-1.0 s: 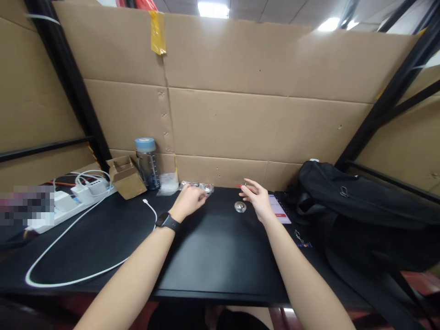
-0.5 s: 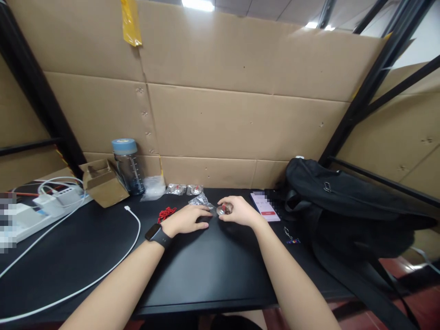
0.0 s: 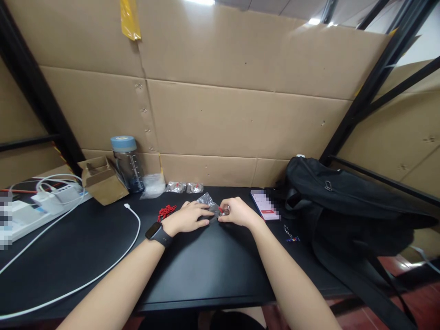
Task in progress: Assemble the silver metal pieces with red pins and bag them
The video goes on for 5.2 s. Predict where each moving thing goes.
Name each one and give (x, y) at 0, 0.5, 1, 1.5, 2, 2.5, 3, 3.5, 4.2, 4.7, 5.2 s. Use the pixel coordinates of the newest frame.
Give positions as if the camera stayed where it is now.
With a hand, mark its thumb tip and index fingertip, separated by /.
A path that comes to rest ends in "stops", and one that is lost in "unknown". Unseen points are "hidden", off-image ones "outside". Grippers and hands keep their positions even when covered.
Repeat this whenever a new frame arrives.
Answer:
small clear plastic bag: (207, 202) (207, 204) (209, 206) (210, 205) (212, 213) (212, 208) (211, 202) (213, 210) (212, 212) (211, 204) (210, 187)
pair of silver metal pieces with red pins: (223, 211) (218, 211) (216, 213) (213, 208) hidden hidden hidden hidden hidden hidden hidden
left hand: (209, 222)/(215, 215) (207, 226)/(217, 219) (205, 229)/(216, 224) (202, 225)/(214, 223) (195, 214)/(211, 220) (206, 209)/(205, 209) (204, 204)/(202, 198) (210, 213)/(209, 211) (203, 208)/(206, 205) (195, 202)/(199, 199) (173, 205)/(176, 203)
right hand: (220, 220)/(221, 213) (218, 220)/(220, 213) (220, 220)/(216, 215) (212, 214)/(219, 205) (211, 211)/(215, 204) (218, 210)/(217, 208) (221, 206)/(220, 194) (218, 217)/(212, 210) (219, 208)/(216, 203) (215, 208)/(213, 202) (213, 189)/(213, 185)

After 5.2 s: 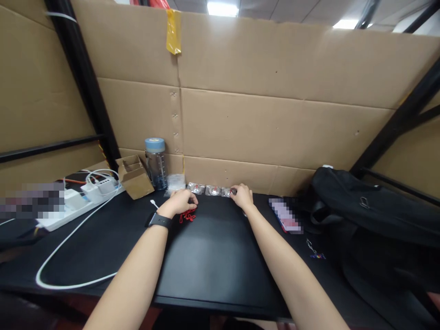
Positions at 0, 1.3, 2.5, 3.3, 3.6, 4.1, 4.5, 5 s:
round silver metal piece: hidden (240, 204) (234, 202) (235, 227) stops
round silver metal piece: hidden hidden hidden (247, 214) (249, 211) (248, 211) (238, 203) (235, 199)
red pin: hidden (223, 201) (231, 203) (237, 222) stops
red pin: hidden hidden hidden hidden (211, 212) (222, 208) (227, 207) (228, 200)
left hand: (194, 206)/(196, 204) (224, 204)/(224, 205) (228, 204)/(230, 204) (212, 211)/(211, 209) (209, 211)/(208, 214) (221, 207)/(222, 209) (228, 208)/(228, 206) (229, 201)/(230, 201)
right hand: (231, 194)/(231, 190) (236, 214)/(234, 197) (234, 209)/(235, 206) (239, 219)/(241, 223) (249, 216)/(244, 204) (251, 215)/(245, 206) (238, 212)/(235, 200) (234, 210)/(236, 199)

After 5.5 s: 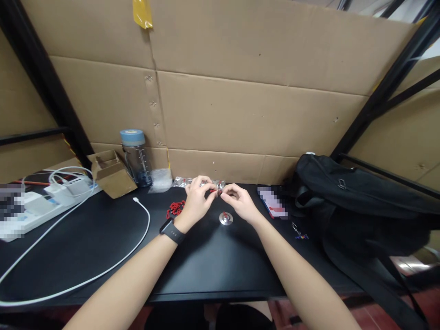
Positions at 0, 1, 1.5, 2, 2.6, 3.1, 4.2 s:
round silver metal piece: (225, 218) (225, 218) (226, 219) (225, 219) (225, 218) (228, 218) (226, 190)
round silver metal piece: (221, 188) (221, 207) (219, 208) (219, 208) (219, 208) (220, 209) (209, 193)
small clear plastic bag: hidden hidden hidden (161, 178) (202, 184) (203, 186) hidden
red pin: (218, 191) (223, 203) (221, 203) (221, 203) (221, 203) hidden hidden
left hand: (216, 192)/(217, 191) (193, 201)/(194, 201) (201, 198)/(205, 193) (172, 194)/(172, 195) (202, 192)/(209, 184) (220, 208)/(222, 211) (215, 192)/(215, 194)
right hand: (222, 196)/(223, 194) (224, 203)/(224, 206) (228, 211)/(224, 209) (228, 210)/(224, 210) (227, 215)/(225, 211) (230, 216)/(226, 218) (230, 190)/(229, 191)

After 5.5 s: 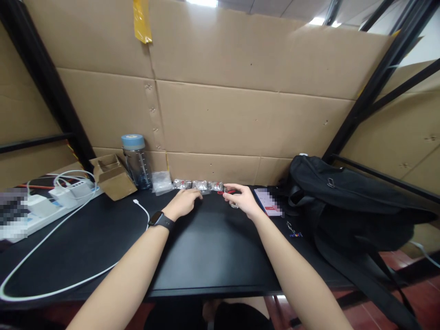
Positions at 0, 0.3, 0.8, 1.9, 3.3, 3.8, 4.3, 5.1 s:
round silver metal piece: (228, 192) (232, 192) (229, 199) (220, 209) hidden hidden hidden hidden
small clear plastic bag: (203, 192) (207, 194) (211, 198) (215, 204) (213, 201) (214, 204) (214, 201) (215, 205)
left hand: (193, 199)/(204, 199) (204, 204)/(216, 198) (209, 211)/(217, 207) (213, 224)/(223, 218) (207, 204)/(205, 205) (206, 204)/(209, 197) (209, 202)/(209, 203) (214, 198)/(214, 200)
right hand: (224, 195)/(223, 187) (226, 198)/(226, 190) (227, 205)/(227, 198) (225, 212)/(220, 209) (220, 205)/(221, 206) (223, 206)/(216, 203) (219, 202)/(216, 203) (219, 211)/(219, 205)

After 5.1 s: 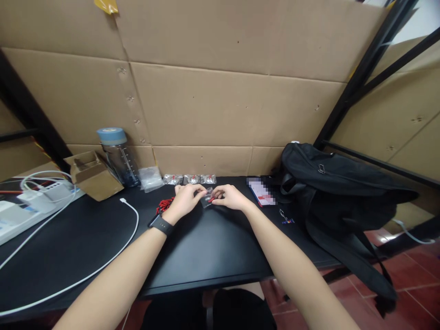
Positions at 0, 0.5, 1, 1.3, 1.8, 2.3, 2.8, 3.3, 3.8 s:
small clear plastic bag: (208, 199) (211, 191) (222, 177) stops
round silver metal piece: hidden hidden (229, 194) (229, 194) (228, 193) (229, 192) (212, 188) stops
red pin: hidden hidden hidden hidden (179, 203) (197, 193) (204, 191) stops
left hand: (207, 191)/(207, 193) (204, 194)/(204, 187) (191, 188)/(194, 178) (172, 182)/(176, 180) (178, 205)/(176, 202) (196, 193)/(194, 193) (204, 191)/(205, 191) stops
right hand: (213, 204)/(212, 198) (214, 194)/(215, 186) (227, 181)/(228, 175) (229, 180)/(231, 174) (227, 197)/(225, 188) (229, 197)/(226, 186) (208, 199)/(209, 183) (206, 201)/(209, 188) (204, 200)/(211, 192)

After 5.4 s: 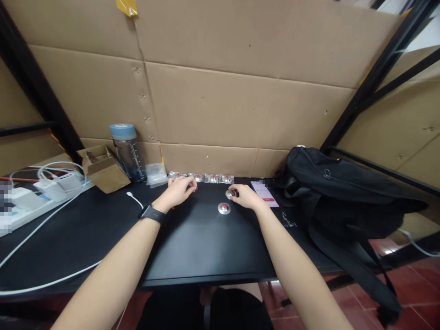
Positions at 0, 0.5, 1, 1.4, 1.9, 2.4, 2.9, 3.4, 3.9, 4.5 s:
round silver metal piece: (231, 193) (231, 193) (218, 183) (214, 186) (213, 187) (213, 189) (212, 194) (209, 202) stops
small clear plastic bag: hidden hidden hidden hidden hidden hidden hidden hidden (159, 172) (192, 170)
red pin: (195, 188) (205, 192) (208, 189) (208, 187) (210, 187) (213, 191) (214, 194) (210, 199) stops
left hand: (194, 188)/(195, 189) (204, 193)/(202, 194) (209, 189)/(209, 187) (209, 187)/(209, 187) (208, 188)/(210, 190) (211, 190)/(211, 192) (215, 198)/(215, 193) (211, 202)/(211, 203) (179, 186)/(178, 186) (197, 190)/(199, 179)
right hand: (233, 197)/(229, 192) (232, 195)/(230, 185) (218, 190)/(219, 180) (211, 194)/(213, 183) (211, 194)/(213, 186) (215, 192)/(215, 193) (217, 195)/(217, 196) (215, 199)/(214, 199) (223, 204)/(224, 201) (225, 209)/(225, 204)

